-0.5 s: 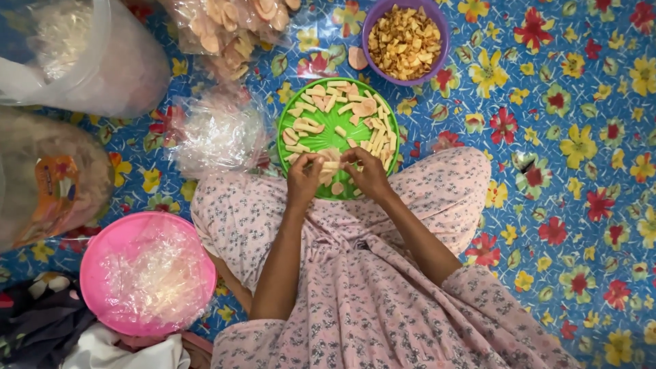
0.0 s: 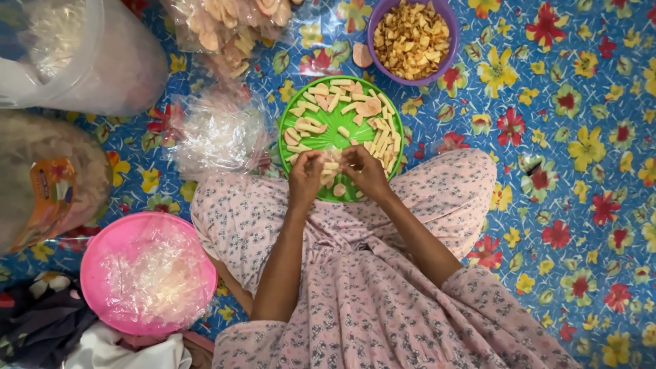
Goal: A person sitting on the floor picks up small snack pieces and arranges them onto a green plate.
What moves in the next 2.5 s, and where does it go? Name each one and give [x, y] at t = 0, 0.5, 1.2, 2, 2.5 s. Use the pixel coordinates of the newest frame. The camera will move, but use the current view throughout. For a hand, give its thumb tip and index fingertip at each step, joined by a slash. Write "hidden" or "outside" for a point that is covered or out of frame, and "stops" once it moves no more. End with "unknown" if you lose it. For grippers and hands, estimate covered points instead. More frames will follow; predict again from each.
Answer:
small clear plastic packet of snacks: [329, 167] [330, 164] [332, 171] [350, 175] outside
left hand: [323, 161]/[323, 154] [338, 174]/[324, 152] [335, 170]/[331, 165] [346, 170]/[344, 167] outside
right hand: [339, 170]/[343, 155] [343, 171]/[345, 155] [341, 175]/[343, 168] [361, 174]/[364, 168] [369, 173]/[366, 167]

